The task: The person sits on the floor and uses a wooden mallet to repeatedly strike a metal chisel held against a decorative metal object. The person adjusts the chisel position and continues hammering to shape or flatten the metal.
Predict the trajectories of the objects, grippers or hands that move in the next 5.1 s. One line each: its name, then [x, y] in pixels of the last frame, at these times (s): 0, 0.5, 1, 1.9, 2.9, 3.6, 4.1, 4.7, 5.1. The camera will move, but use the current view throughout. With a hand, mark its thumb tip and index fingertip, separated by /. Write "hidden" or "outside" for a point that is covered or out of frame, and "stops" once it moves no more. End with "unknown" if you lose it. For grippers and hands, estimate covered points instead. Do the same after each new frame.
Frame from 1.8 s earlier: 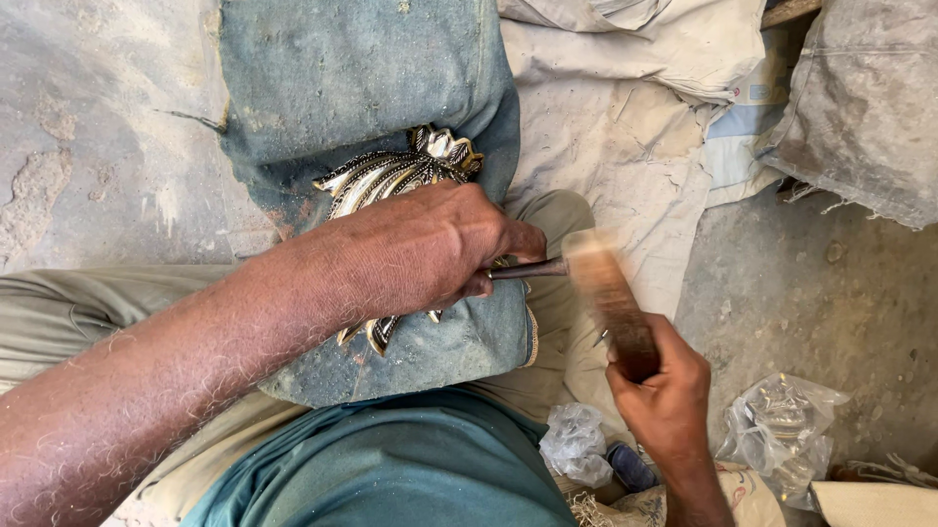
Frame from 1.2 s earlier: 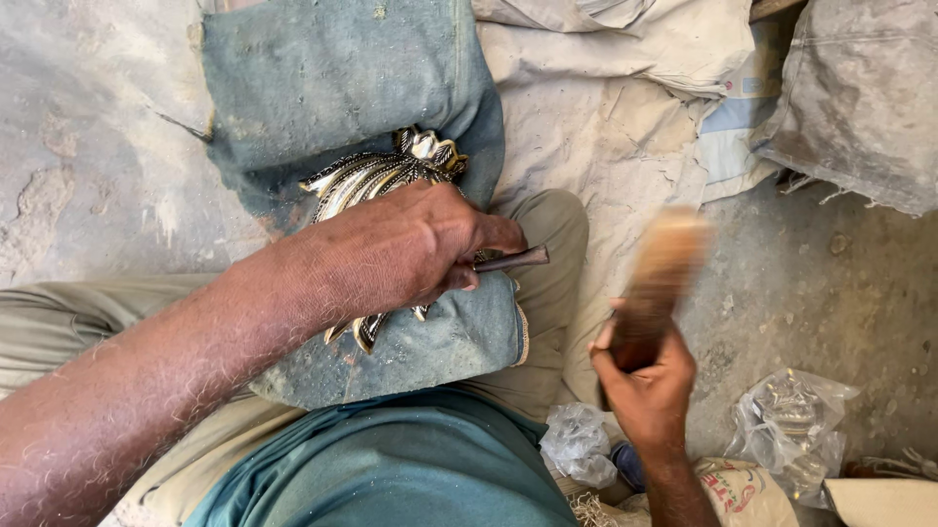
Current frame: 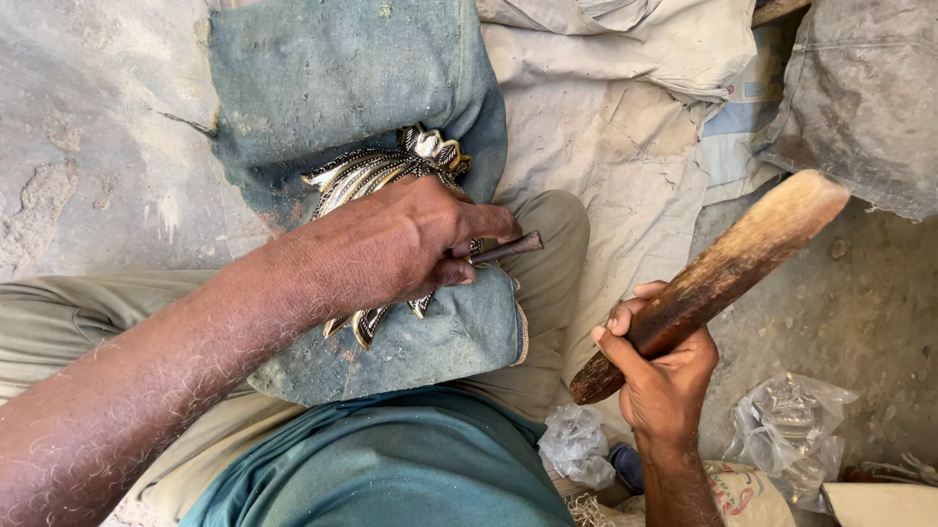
wooden mallet stick: [709, 285] [595, 280] [732, 272] [650, 262] [614, 319] [576, 300] [573, 291] [642, 305] [637, 300]
small metal chisel: [501, 250] [496, 247] [494, 247] [505, 217] [526, 246] [524, 245] [526, 238] [519, 237] [518, 233]
left hand: [478, 285]/[525, 230] [475, 285]/[520, 229] [473, 284]/[516, 232] [481, 262]/[518, 205] [491, 264]/[540, 233] [500, 260]/[540, 232] [499, 259]/[546, 229] [495, 252]/[540, 227] [493, 252]/[543, 221]
right hand: [600, 330]/[638, 289] [606, 335]/[620, 296] [610, 320]/[650, 278] [600, 319]/[616, 284] [557, 351]/[574, 325] [560, 347]/[574, 313] [556, 349]/[566, 315] [563, 340]/[582, 303] [566, 332]/[589, 295]

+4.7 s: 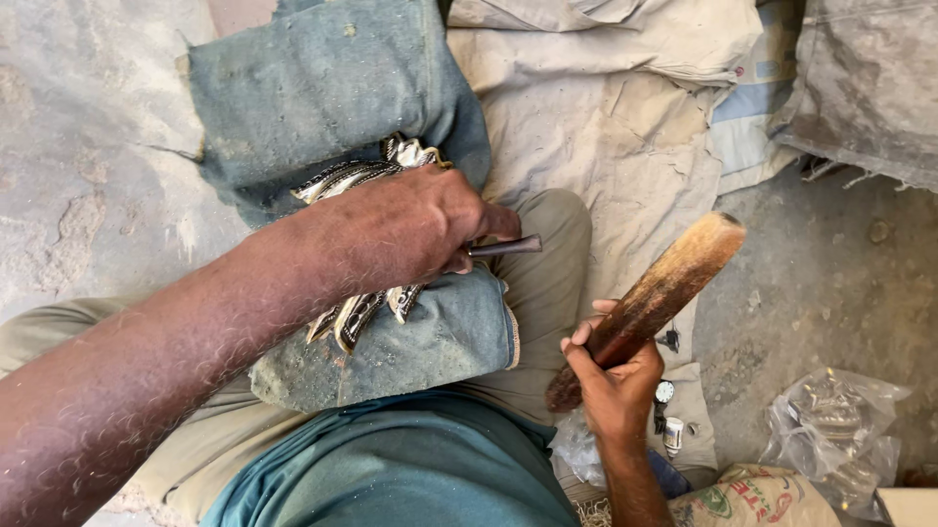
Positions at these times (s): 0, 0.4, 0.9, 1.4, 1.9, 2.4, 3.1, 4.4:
wooden mallet stick: [648, 307] [641, 302] [603, 281] [583, 284] [678, 285] [650, 307] [639, 313] [605, 298]
small metal chisel: [500, 247] [498, 244] [491, 242] [494, 243] [489, 240] [500, 207] [500, 214] [500, 227]
left hand: [475, 264]/[521, 236] [474, 264]/[524, 230] [469, 264]/[521, 222] [467, 269]/[518, 224] [463, 274]/[512, 219] [474, 249]/[502, 203] [474, 251]/[510, 205] [473, 260]/[501, 219]
right hand: [567, 345]/[585, 307] [570, 337]/[591, 299] [571, 335]/[586, 305] [583, 339]/[596, 303] [588, 325]/[613, 285] [569, 333]/[597, 303] [566, 365]/[587, 327] [566, 351]/[581, 329]

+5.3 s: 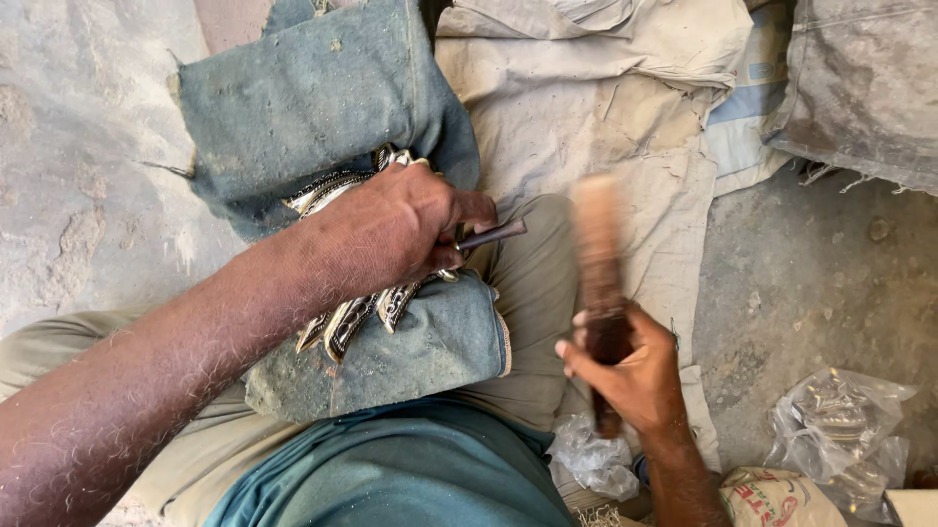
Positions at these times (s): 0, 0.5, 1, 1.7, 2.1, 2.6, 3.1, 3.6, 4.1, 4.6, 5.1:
wooden mallet stick: [602, 300] [647, 288] [591, 300] [598, 282] [666, 268] [754, 262] [597, 309] [701, 210] [758, 262] [596, 344] [605, 338]
small metal chisel: [488, 236] [490, 230] [489, 227] [483, 228] [482, 228] [484, 225] [448, 215] [436, 210] [462, 235] [421, 266] [433, 238]
left hand: [465, 262]/[499, 223] [463, 264]/[496, 220] [461, 264]/[490, 219] [461, 260]/[497, 205] [454, 262]/[492, 209] [457, 260]/[484, 213] [446, 252]/[435, 213] [439, 255]/[424, 223] [451, 271]/[463, 232] [404, 309]/[434, 256] [410, 272]/[437, 214]
right hand: [568, 353]/[583, 329] [575, 342]/[588, 321] [579, 345]/[593, 328] [575, 340]/[591, 323] [597, 327]/[609, 317] [627, 308]/[642, 306] [562, 338]/[574, 310] [632, 308]/[668, 262] [627, 317]/[660, 285] [553, 382]/[569, 336] [534, 394]/[547, 358]

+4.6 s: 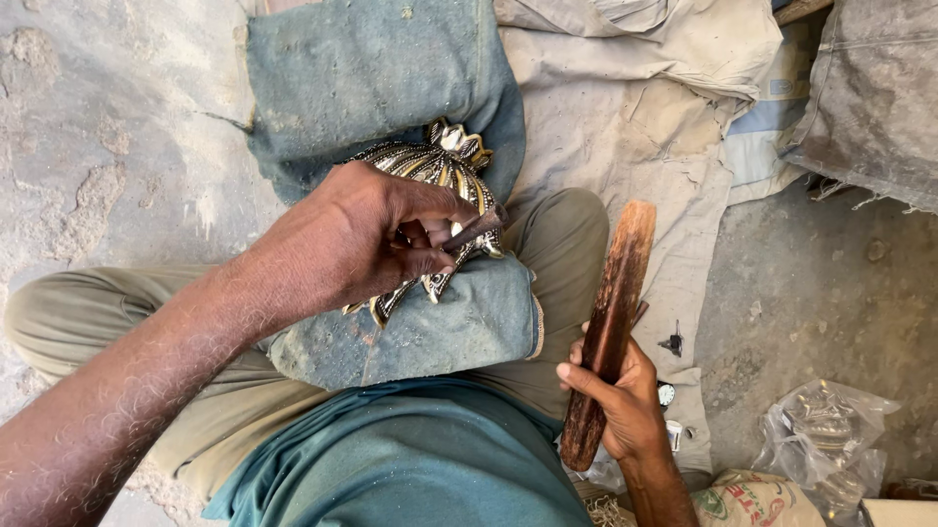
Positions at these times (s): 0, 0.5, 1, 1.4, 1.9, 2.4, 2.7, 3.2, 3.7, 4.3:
wooden mallet stick: [610, 334] [622, 327] [675, 314] [645, 314] [640, 298] [671, 298] [676, 292] [595, 288] [667, 293] [642, 294]
small metal chisel: [471, 233] [485, 207] [498, 228] [507, 241] [501, 242] [501, 237] [501, 236] [501, 234] [497, 239] [422, 226]
left hand: [450, 274]/[484, 225] [459, 238]/[493, 183] [480, 262]/[516, 220] [480, 261]/[522, 229] [477, 265]/[531, 229] [476, 264]/[525, 226] [475, 264]/[524, 221] [472, 263]/[520, 226] [469, 266]/[528, 227] [416, 275]/[427, 224]
right hand: [565, 368]/[582, 326] [549, 377]/[564, 343] [581, 367]/[606, 340] [576, 358]/[593, 338] [590, 342]/[606, 321] [593, 335]/[612, 315] [595, 331]/[610, 316] [593, 338]/[603, 314] [595, 329]/[612, 315] [600, 329]/[623, 287]

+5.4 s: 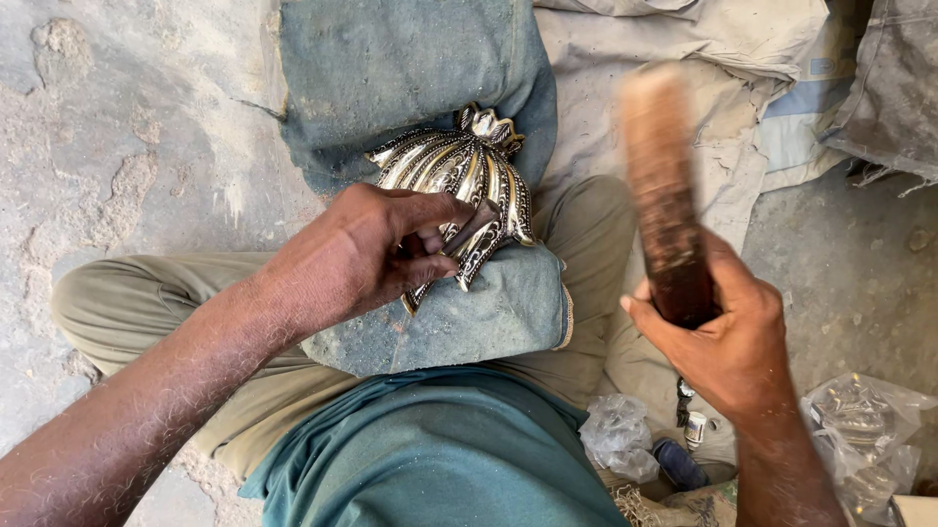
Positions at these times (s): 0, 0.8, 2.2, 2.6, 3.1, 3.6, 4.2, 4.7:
wooden mallet stick: [667, 205] [651, 230] [674, 335] [644, 322] [690, 316] [671, 298] [684, 308] [606, 305]
small metal chisel: [469, 230] [468, 230] [502, 256] [492, 256] stops
left hand: [449, 271]/[470, 215] [451, 272]/[481, 211] [477, 283]/[527, 247] [469, 284]/[528, 247] [469, 281]/[522, 244] [462, 286]/[523, 237] stops
right hand: [626, 303]/[646, 228] [615, 315]/[641, 235] [577, 379]/[602, 344] [579, 374]/[597, 347] [585, 356]/[607, 346] [594, 353]/[614, 344] [592, 355]/[614, 333] [588, 359]/[608, 356]

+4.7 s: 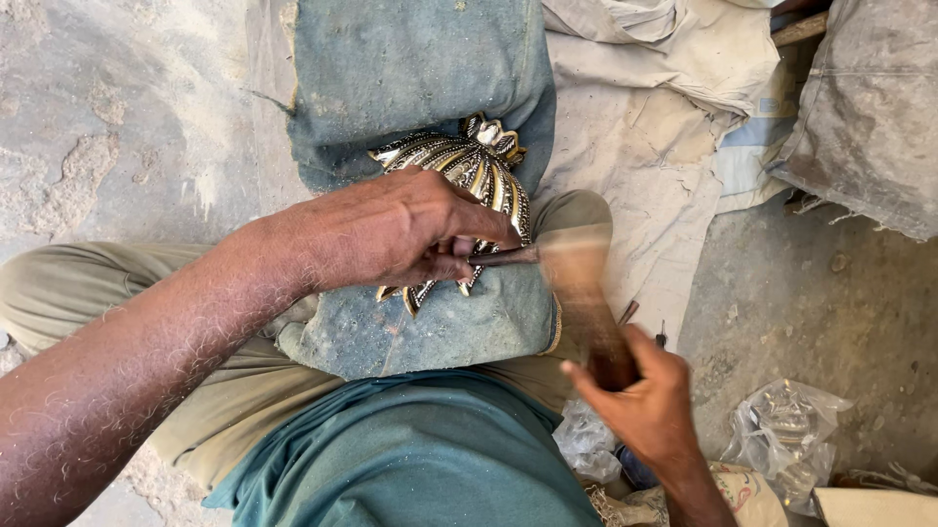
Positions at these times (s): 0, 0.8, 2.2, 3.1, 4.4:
wooden mallet stick: [592, 315] [598, 334] [646, 332] [653, 323] [688, 340]
left hand: [473, 290]/[533, 243] [493, 278]/[541, 246] [485, 280]/[534, 240] [482, 281]/[536, 238] [488, 276]/[537, 244]
right hand: [574, 366]/[593, 363] [557, 377]/[577, 355] [575, 370]/[594, 354] [583, 368]/[604, 354] [572, 365]/[595, 358]

